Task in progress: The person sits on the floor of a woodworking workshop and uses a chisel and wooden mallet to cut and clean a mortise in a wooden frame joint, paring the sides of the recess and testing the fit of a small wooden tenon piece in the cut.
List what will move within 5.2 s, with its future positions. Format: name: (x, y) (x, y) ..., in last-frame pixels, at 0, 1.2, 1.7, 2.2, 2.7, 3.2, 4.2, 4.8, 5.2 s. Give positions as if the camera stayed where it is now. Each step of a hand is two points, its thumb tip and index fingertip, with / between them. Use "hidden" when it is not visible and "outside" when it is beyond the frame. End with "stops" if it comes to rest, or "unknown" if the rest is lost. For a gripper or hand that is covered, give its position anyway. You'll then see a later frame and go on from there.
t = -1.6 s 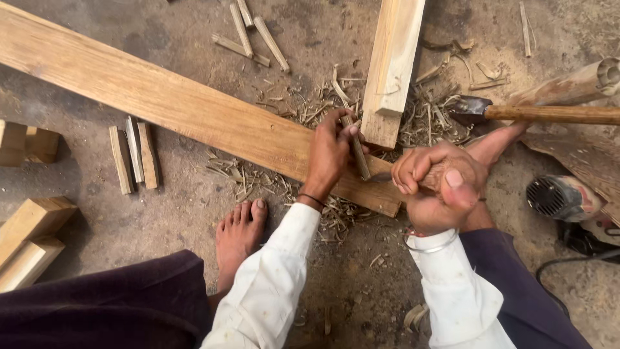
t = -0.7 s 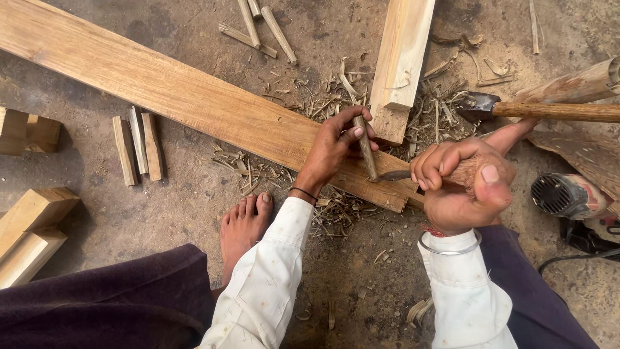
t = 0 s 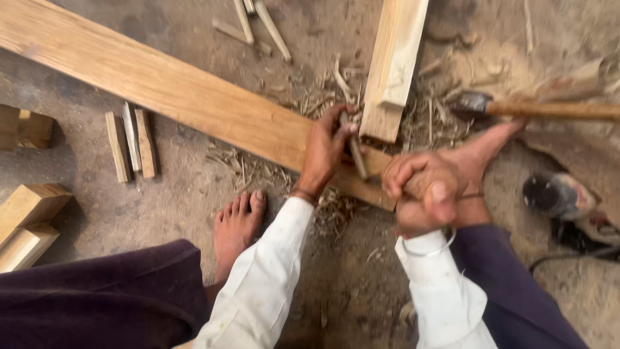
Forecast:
wood-handled chisel: (399, 180) (410, 179) (405, 185) (401, 180) (417, 175) (406, 179) (405, 175) (406, 178) (440, 190)
rounded wooden peg: (355, 147) (357, 147) (356, 147) (349, 145) (359, 148) (358, 147) (354, 147) (354, 148) (362, 137)
left hand: (361, 122)/(363, 105) (353, 131)/(354, 109) (357, 132)/(357, 111) (349, 118)/(346, 100) (371, 131)/(350, 116) (367, 131)/(362, 113) (367, 135)/(344, 118) (369, 137)/(347, 119) (369, 131)/(353, 120)
right hand: (438, 184)/(400, 182) (471, 186)/(425, 186) (487, 209)/(424, 188) (451, 182)/(409, 173) (488, 178)/(433, 174) (463, 182)/(421, 172) (483, 177)/(423, 168) (475, 191)/(420, 178) (523, 205)/(435, 181)

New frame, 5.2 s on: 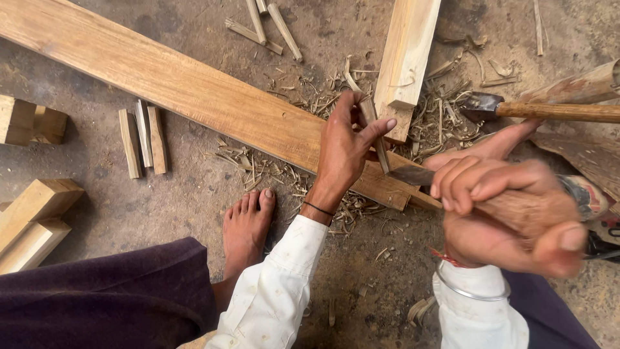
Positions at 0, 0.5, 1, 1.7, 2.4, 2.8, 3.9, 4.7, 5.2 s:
wood-handled chisel: (460, 189) (430, 188) (409, 183) (412, 177) (407, 198) (408, 215) (411, 218) stops
rounded wooden peg: (375, 136) (365, 139) (330, 102) (238, 2) stops
squared brown wooden peg: (157, 141) (157, 141) (157, 141) (157, 117) (186, 60) (349, 109) (364, 119) (383, 122) (385, 129)
left hand: (382, 130)/(366, 119) (371, 127)/(357, 126) (318, 79)/(327, 80) (189, 130)/(162, 111) (209, 60)/(206, 54) (356, 114)/(352, 97) (356, 126)/(353, 113) (376, 138)/(377, 134) (379, 143)/(382, 137)
right hand: (549, 205)/(453, 180) (462, 212)/(409, 192) (462, 196)/(413, 180) (461, 182)/(423, 170) (450, 215)/(417, 193) (440, 243)/(424, 219) (427, 246)/(418, 227) stops

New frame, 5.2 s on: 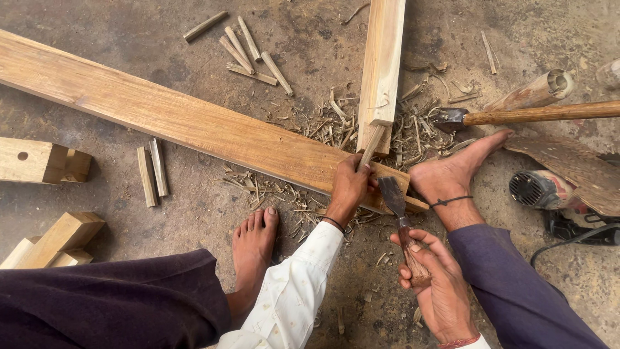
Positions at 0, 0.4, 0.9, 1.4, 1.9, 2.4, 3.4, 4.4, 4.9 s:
wood-handled chisel: (404, 226) (409, 210) (412, 164) (436, 155) (424, 157) (420, 151) (410, 163) (407, 173) (414, 158)
squared brown wooden peg: (370, 148) (365, 147) (371, 161) (367, 165) (366, 166) (370, 166) (370, 164) (356, 158) (366, 161)
left hand: (368, 162)/(370, 156) (358, 145)/(354, 139) (369, 149)/(373, 128) (369, 151)/(374, 143) (364, 151)/(375, 145) (372, 148)/(379, 145) (368, 147)/(375, 143) (357, 139)/(362, 133) (367, 143)/(371, 139)
right hand: (417, 249)/(410, 235) (432, 242)/(422, 218) (443, 144)/(427, 144) (508, 139)/(457, 147) (496, 150)/(440, 162) (501, 148)/(444, 158) (453, 171)/(418, 174) (440, 170)/(407, 166) (460, 160)/(424, 164)

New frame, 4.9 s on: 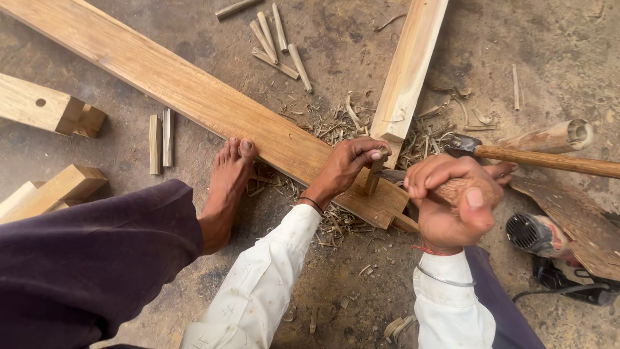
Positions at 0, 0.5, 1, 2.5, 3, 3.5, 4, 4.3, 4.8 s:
wood-handled chisel: (424, 182) (435, 182) (422, 186) (438, 192) (424, 196) (496, 210) (448, 196) (418, 195) (485, 197)
right hand: (470, 194)/(432, 190) (523, 203)/(457, 186) (498, 189)/(441, 184) (526, 226)/(464, 201) (484, 220)/(436, 212) (549, 231)/(472, 206) (558, 242)/(473, 202) (481, 211)/(432, 203) (534, 224)/(461, 201)

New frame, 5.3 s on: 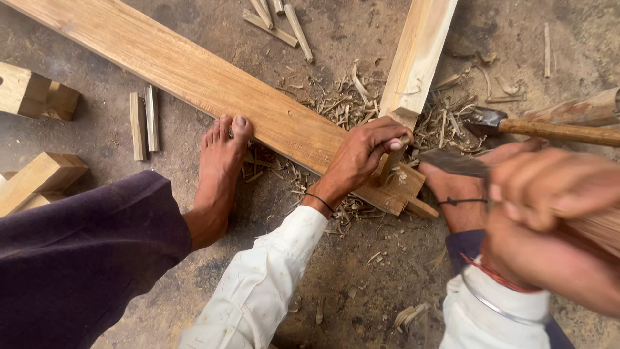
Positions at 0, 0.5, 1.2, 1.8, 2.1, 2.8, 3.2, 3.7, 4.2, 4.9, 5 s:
wood-handled chisel: (504, 179) (492, 182) (549, 198) (477, 176) (435, 179) (433, 179) (484, 176) (442, 184) (441, 175) (498, 172) (519, 178)
squared brown wooden peg: (391, 162) (390, 161) (392, 162) (394, 160) (391, 156) (394, 154) (399, 156) (387, 150) (394, 154) (399, 158) (398, 160)
left hand: (396, 141)/(408, 134) (397, 140)/(405, 134) (400, 141)/(408, 133) (396, 135)/(405, 129) (394, 132)/(404, 125) (395, 132)/(405, 124) (400, 135)/(410, 129) (390, 123)/(399, 119) (393, 126)/(404, 119) (394, 136)/(406, 130) (397, 139)/(407, 132)
right hand: (572, 212)/(485, 175) (584, 221)/(497, 189) outside/(504, 197) (590, 219)/(489, 189) (505, 192)/(449, 182) (497, 186)/(443, 179) (615, 205)/(512, 188) (529, 199)/(457, 184) (513, 188)/(448, 176) (617, 215)/(517, 184) (615, 224)/(514, 186)

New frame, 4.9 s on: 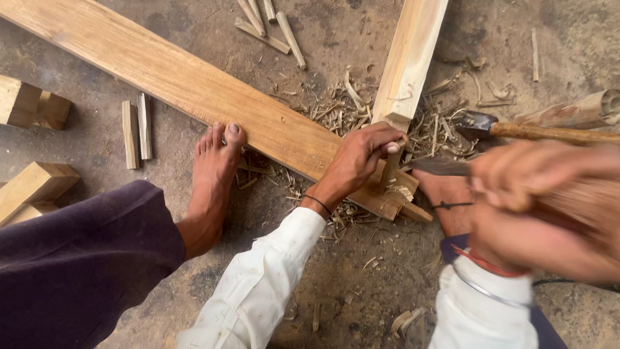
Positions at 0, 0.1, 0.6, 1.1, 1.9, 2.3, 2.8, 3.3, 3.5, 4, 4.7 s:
wood-handled chisel: (489, 177) (510, 182) (497, 191) (481, 182) (498, 187) (450, 184) (414, 193) (400, 222) (411, 230) (427, 217) (403, 220)
squared brown wooden peg: (392, 163) (392, 165) (391, 165) (390, 160) (388, 162) (385, 157) (363, 148) (355, 166) (364, 150) (396, 147) (392, 146)
left hand: (388, 141)/(399, 135) (391, 144)/(400, 137) (392, 144)/(401, 138) (388, 136)/(399, 129) (390, 138)/(397, 130) (382, 135)/(390, 127) (346, 128)/(344, 127) (342, 168)/(344, 176) (361, 164)/(365, 169) (391, 159)/(386, 163) (384, 175)/(383, 163)
right hand: (605, 219)/(508, 189) (603, 228)/(504, 191) (579, 232)/(480, 198) (535, 221)/(457, 181) (614, 252)/(496, 204) (523, 215)/(452, 188) (454, 196)/(425, 185) (402, 246)/(403, 227) (413, 249)/(417, 235) (423, 242)/(433, 220) (391, 248)/(408, 222)

